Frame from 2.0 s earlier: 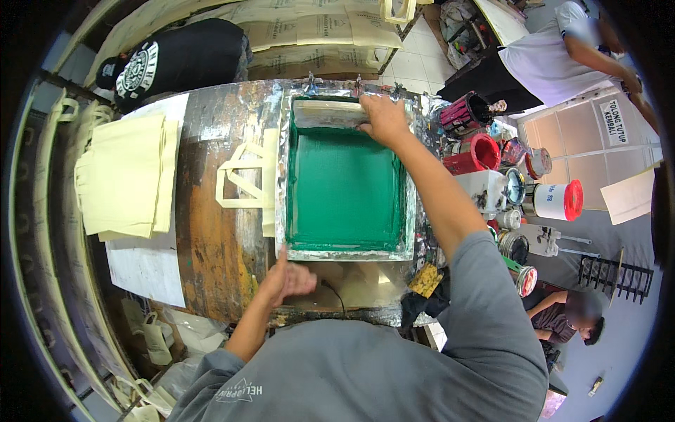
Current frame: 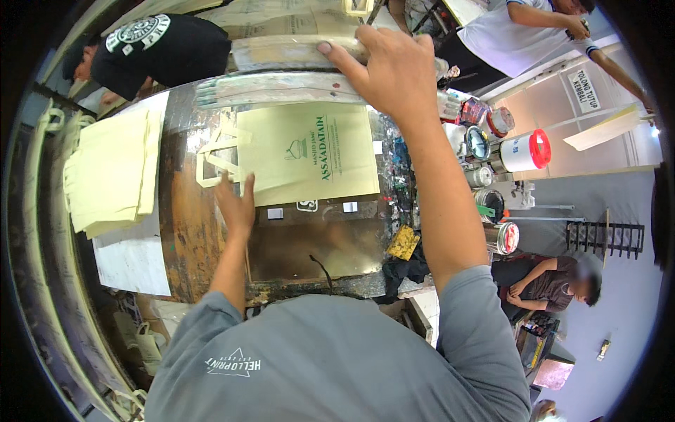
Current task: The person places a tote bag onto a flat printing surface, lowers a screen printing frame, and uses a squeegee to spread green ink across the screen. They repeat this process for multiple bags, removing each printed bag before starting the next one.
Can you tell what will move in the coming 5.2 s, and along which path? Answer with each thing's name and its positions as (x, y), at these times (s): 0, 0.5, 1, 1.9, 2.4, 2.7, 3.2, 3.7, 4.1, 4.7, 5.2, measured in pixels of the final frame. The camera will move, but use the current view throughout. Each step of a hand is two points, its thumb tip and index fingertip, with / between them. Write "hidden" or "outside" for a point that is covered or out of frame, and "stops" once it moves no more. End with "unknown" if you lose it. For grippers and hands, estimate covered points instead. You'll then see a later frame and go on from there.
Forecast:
screen printing frame with green ink: (316, 89) (313, 77) (313, 95) (304, 94) (303, 90) (303, 89) (312, 85) (316, 91) (319, 96) (320, 96) (313, 94)
wooden squeegee: (327, 53) (329, 39) (334, 64) (319, 61) (319, 61) (319, 59) (330, 61) (325, 61) (329, 66) (331, 67) (324, 63)
cream tote bag: (304, 153) (309, 146) (293, 164) (155, 169) (139, 91) (139, 91) (139, 91) (139, 91) (139, 91) (139, 91) hidden
white alignment tab on clear tape: (275, 213) (275, 213) (275, 213) (275, 213) (275, 213) (275, 213) (274, 213) (279, 213) (319, 215) (355, 221) (280, 216)
left hand: (252, 176)/(224, 169) (262, 194)/(240, 188) (258, 183)/(249, 169) (95, 173)/(83, 168) (268, 217)/(258, 203) (269, 217)/(263, 206) (262, 219)/(260, 213) (266, 211)/(258, 202) (301, 210)/(293, 198) (339, 222)/(331, 213) (263, 217)/(255, 210)
right hand: (326, 53)/(367, 51) (327, 29)/(366, 35) (334, 64)/(373, 64) (327, 57)/(374, 69) (333, 51)/(376, 64) (335, 49)/(378, 61) (327, 41)/(365, 57) (327, 47)/(365, 55) (327, 52)/(363, 61) stops

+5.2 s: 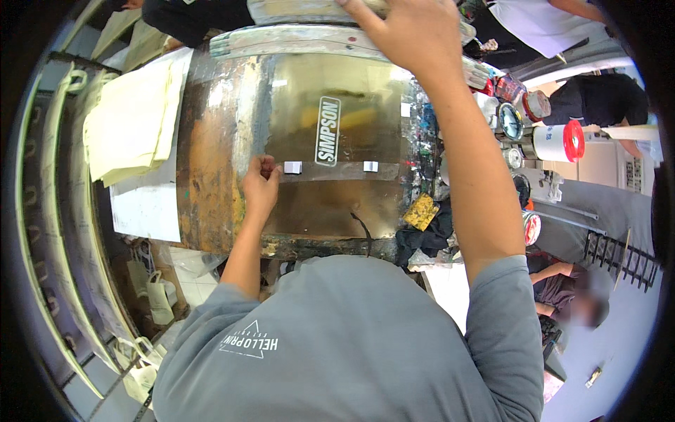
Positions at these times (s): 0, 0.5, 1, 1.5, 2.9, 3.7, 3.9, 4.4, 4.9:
screen printing frame with green ink: (332, 41) (329, 38) (329, 40) (328, 44) (320, 53) (340, 45) (346, 42) (338, 47) (344, 43)
wooden squeegee: (343, 9) (342, 10) (342, 12) (336, 12) (326, 15) (348, 16) (349, 9) stops
cream tote bag: (129, 118) (129, 118) (129, 118) (129, 118) (129, 118) (134, 113) (151, 111) (322, 107) (332, 111)
left hand: (279, 168)/(271, 160) (281, 164)/(272, 157) (281, 165)/(273, 158) (282, 170)/(275, 156) (356, 201)/(335, 164) (159, 145)/(155, 141) (197, 134)/(197, 123) (364, 179)/(368, 139) (376, 196)/(374, 150)
right hand: outside/(388, 9) outside/(387, 10) outside/(393, 21) (352, 4)/(396, 25) (350, 17)/(393, 20) (359, 11)/(404, 24) (356, 7)/(402, 17) (343, 5)/(388, 8) outside/(389, 6)

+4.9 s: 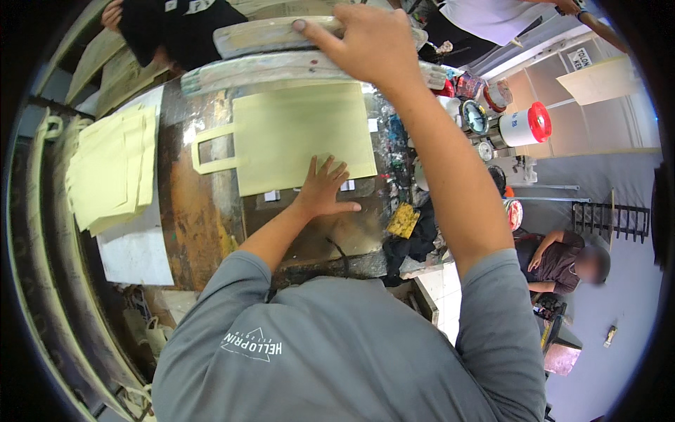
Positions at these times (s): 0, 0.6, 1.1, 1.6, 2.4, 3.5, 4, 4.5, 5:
screen printing frame with green ink: (306, 70) (296, 84) (312, 123) (308, 134) (309, 137) (311, 125) (308, 123) (294, 77) (290, 33)
wooden squeegee: (311, 35) (301, 62) (320, 163) (306, 100) (297, 78) (312, 182) (310, 175) (295, 43) outside
cream tote bag: (303, 137) (236, 144) (236, 144) (236, 144) (236, 144) (236, 144) (236, 144) (236, 144) (297, 122)
left hand: (356, 213)/(347, 169) (290, 183)/(277, 138) (225, 195)/(256, 195) (228, 202)/(266, 202) (294, 77)/(273, 76) (282, 202)/(254, 173) (264, 210)/(242, 184) (250, 154)/(226, 142) (262, 170)/(247, 166)
right hand: (301, 25)/(344, 29) (311, 72)/(345, 56) (335, 173)/(334, 148) (318, 109)/(316, 94) (316, 84)/(309, 68) (329, 187)/(320, 173) (329, 188)/(322, 168) (291, 51)/(330, 34) outside

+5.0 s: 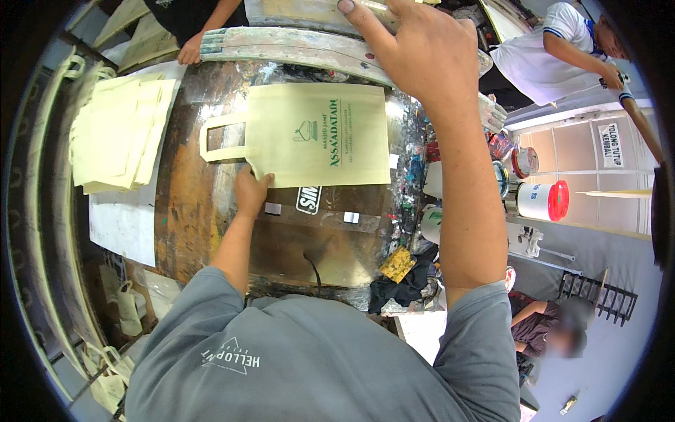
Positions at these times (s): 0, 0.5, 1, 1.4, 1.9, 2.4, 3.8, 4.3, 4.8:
screen printing frame with green ink: (337, 51) (355, 59) (344, 59) (337, 58) (334, 65) (324, 85) (327, 149) stops
wooden squeegee: (353, 13) (352, 17) (351, 21) (342, 21) (339, 36) (329, 54) (327, 164) (329, 153) (337, 77)
cream tote bag: (316, 135) (278, 163) (272, 163) (273, 163) (272, 164) (148, 122) (96, 36) (96, 36) hidden
left hand: (270, 176)/(255, 168) (210, 141)/(212, 126) (212, 141)/(212, 124) (215, 139)/(216, 123) (218, 133)/(223, 118) (104, 140)/(103, 132) (225, 198)/(269, 198) (239, 206)/(273, 206) (235, 212)/(269, 211)
right hand: (352, 9)/(401, 27) (348, 8)/(396, 41) (360, 16)/(395, 20) (364, 20)/(401, 24) (362, 36)/(410, 48) (357, 56)/(398, 55) (340, 181)/(345, 157) (342, 169)/(342, 147) (349, 91)/(351, 66)

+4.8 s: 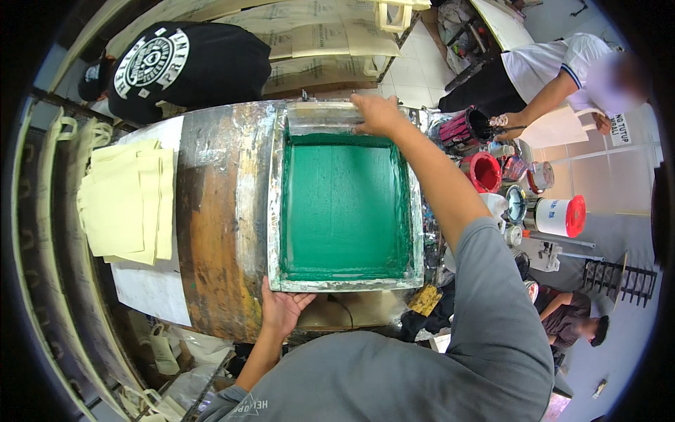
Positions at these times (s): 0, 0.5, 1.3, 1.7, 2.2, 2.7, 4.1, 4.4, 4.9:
yellow ink-stained pad: (425, 301) (426, 299) (426, 295) (399, 288) stops
roll of clear tape with red core: (479, 317) (479, 317) (479, 317) (479, 317) (480, 315) (492, 342) (340, 362) (353, 358) (369, 344)
left hand: (263, 275)/(295, 268) (258, 274)/(289, 268) (259, 249)/(286, 246) (256, 246)/(283, 245) (258, 243)/(286, 245) (398, 371)/(405, 343) (340, 345)/(337, 331) (360, 346)/(349, 330) (371, 331)/(354, 317)
right hand: (357, 132)/(355, 104) (352, 121)/(347, 87) (405, 303)/(427, 288) (384, 290)/(404, 270) (465, 319)/(478, 311) (475, 353)/(483, 346) (356, 372)/(357, 354) (370, 368)/(377, 352) (380, 357)/(393, 339)

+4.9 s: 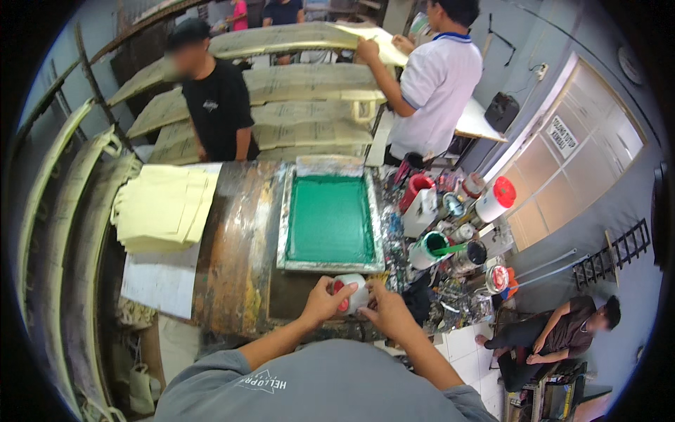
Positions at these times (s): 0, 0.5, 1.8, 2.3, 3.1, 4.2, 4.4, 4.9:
roll of clear tape with red core: (350, 293) (355, 290) (346, 286) (342, 285) (369, 293) (493, 368) (514, 386) (468, 319)
strip of clear tape: hidden hidden hidden hidden hidden (346, 402) (330, 390) (339, 341)
left hand: (352, 288)/(339, 291) (355, 285)/(336, 282) (343, 279)/(333, 281) (342, 285)/(331, 275) (375, 312)/(372, 277) (304, 329)/(296, 326) (269, 367)/(260, 362) (318, 339)/(327, 317)
right hand: (362, 311)/(369, 287) (367, 307)/(372, 290) (360, 281)/(364, 278) (357, 294)/(361, 284) (372, 304)/(373, 290) (438, 371)/(473, 374) (443, 376)/(478, 378) (457, 322)/(466, 329)

